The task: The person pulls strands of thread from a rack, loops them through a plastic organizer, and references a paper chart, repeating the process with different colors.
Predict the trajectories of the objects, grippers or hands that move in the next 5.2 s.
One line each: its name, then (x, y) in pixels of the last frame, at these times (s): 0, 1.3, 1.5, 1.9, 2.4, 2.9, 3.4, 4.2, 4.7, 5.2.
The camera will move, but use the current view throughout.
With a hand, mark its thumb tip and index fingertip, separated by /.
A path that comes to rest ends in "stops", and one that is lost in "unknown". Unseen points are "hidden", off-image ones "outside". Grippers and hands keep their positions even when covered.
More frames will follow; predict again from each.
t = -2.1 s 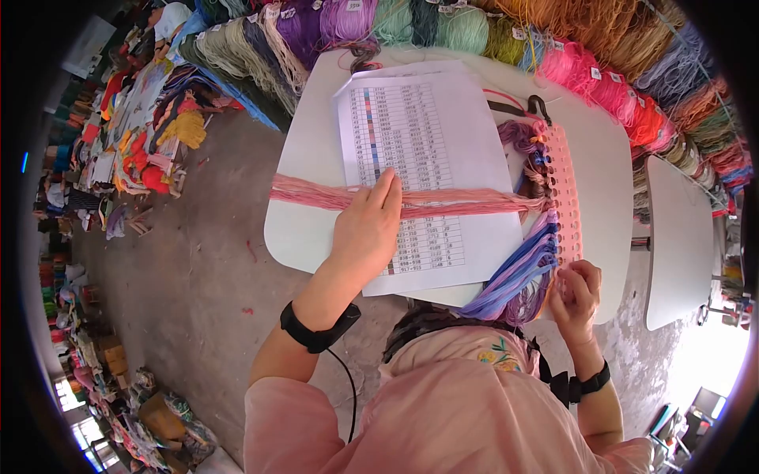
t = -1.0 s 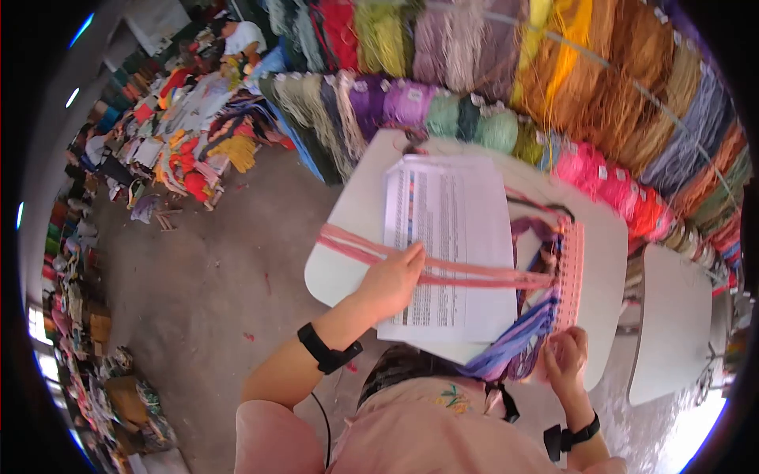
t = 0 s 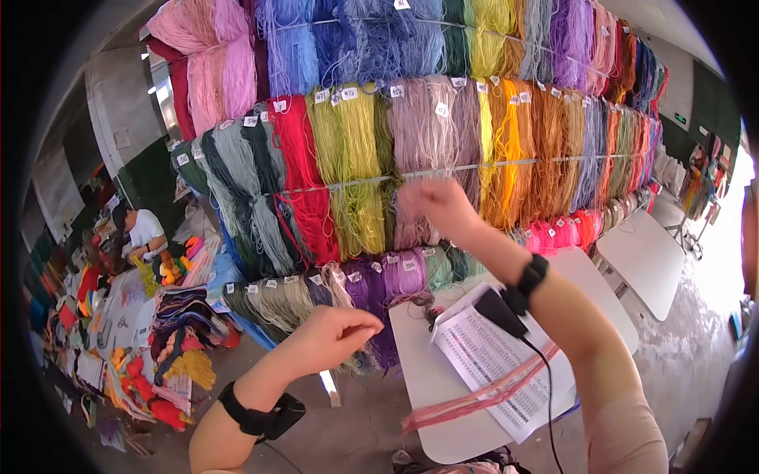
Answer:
mauve thread strands: hidden hidden hidden (383, 138) (395, 132) (359, 165) (374, 153) (394, 136) (371, 147) hidden
left hand: (370, 334)/(378, 328) (347, 160)/(359, 143) (351, 166)/(363, 146) (349, 156)/(356, 148) (387, 107)/(397, 106) (357, 171)/(363, 175) (281, 421)/(283, 428) (397, 112)/(405, 118) (368, 158)/(370, 167) (251, 444)/(251, 448)
right hand: (409, 201)/(406, 203) (403, 135)/(401, 138) (395, 127)/(395, 129) (399, 125)/(392, 125) (398, 149)/(394, 151) (398, 157)/(395, 155) (395, 133)/(398, 131) (413, 127)/(406, 130) (408, 135)/(401, 136) (392, 130)/(392, 130)

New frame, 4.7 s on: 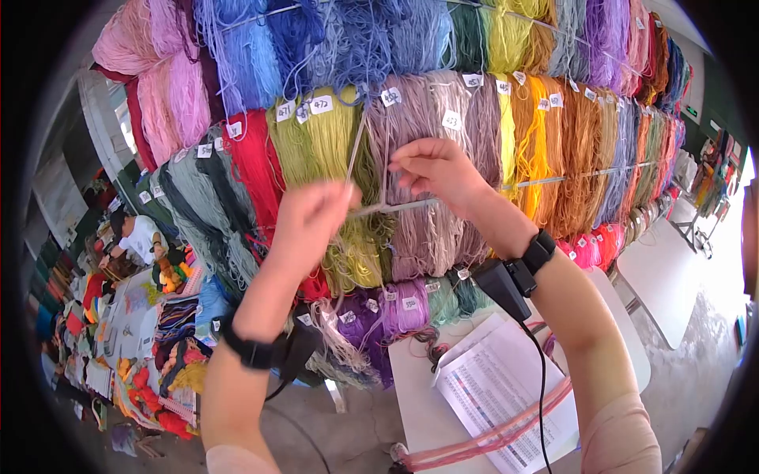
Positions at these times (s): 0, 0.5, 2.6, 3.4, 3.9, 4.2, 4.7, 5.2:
mauve thread strands: (351, 187) hidden hidden (375, 177) (387, 168) (384, 168) (339, 189) (352, 184)
left hand: (347, 204)/(351, 215) (254, 471)/(255, 473) outside (386, 138)/(392, 145) (393, 132)/(395, 144) (391, 132)/(391, 144) (348, 179)/(350, 191) (242, 469)/(242, 472)
right hand: (405, 160)/(396, 160) (384, 149)/(384, 149) (391, 145)/(391, 140) (406, 145)/(400, 150) (411, 146)/(402, 149) (408, 147)/(401, 150) (406, 140)/(394, 137) (385, 151)/(383, 147)

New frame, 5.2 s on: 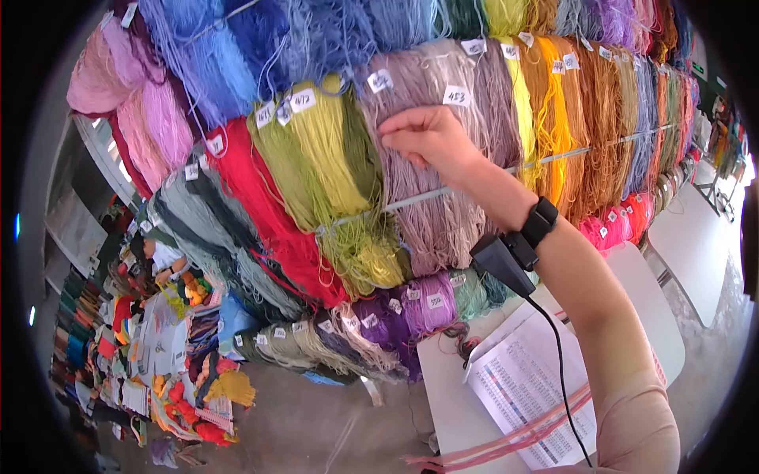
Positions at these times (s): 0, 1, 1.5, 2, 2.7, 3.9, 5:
mauve thread strands: (347, 185) (374, 170) (237, 366) (263, 378) (307, 395) (337, 371) outside
left hand: outside (370, 119)/(380, 123) (237, 377)/(239, 373) outside (289, 392)/(296, 394) (336, 324)/(361, 329) outside
right hand: (383, 141)/(381, 136) (406, 156)/(401, 156) (404, 146)/(392, 146) (394, 145)/(388, 142) (396, 167)/(398, 162) (448, 127)/(436, 128) (382, 457)/(359, 449)

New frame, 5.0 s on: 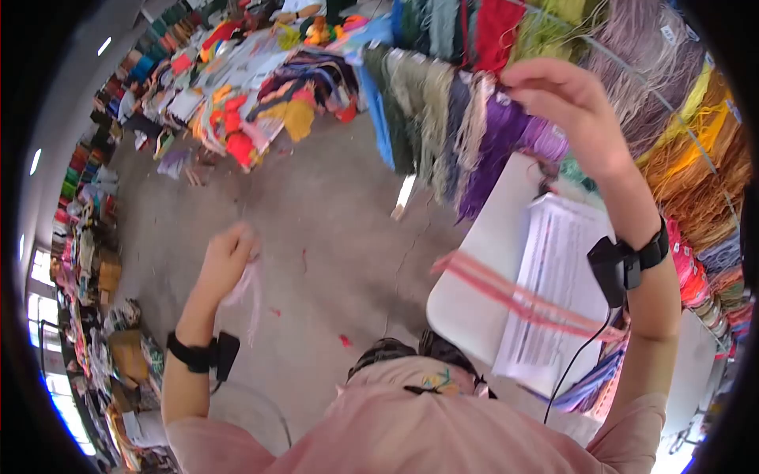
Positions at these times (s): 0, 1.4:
mauve thread strands: (251, 261) (352, 387)
left hand: (251, 238)/(249, 243) (275, 331)/(278, 332)
right hand: (527, 96)/(512, 78) outside

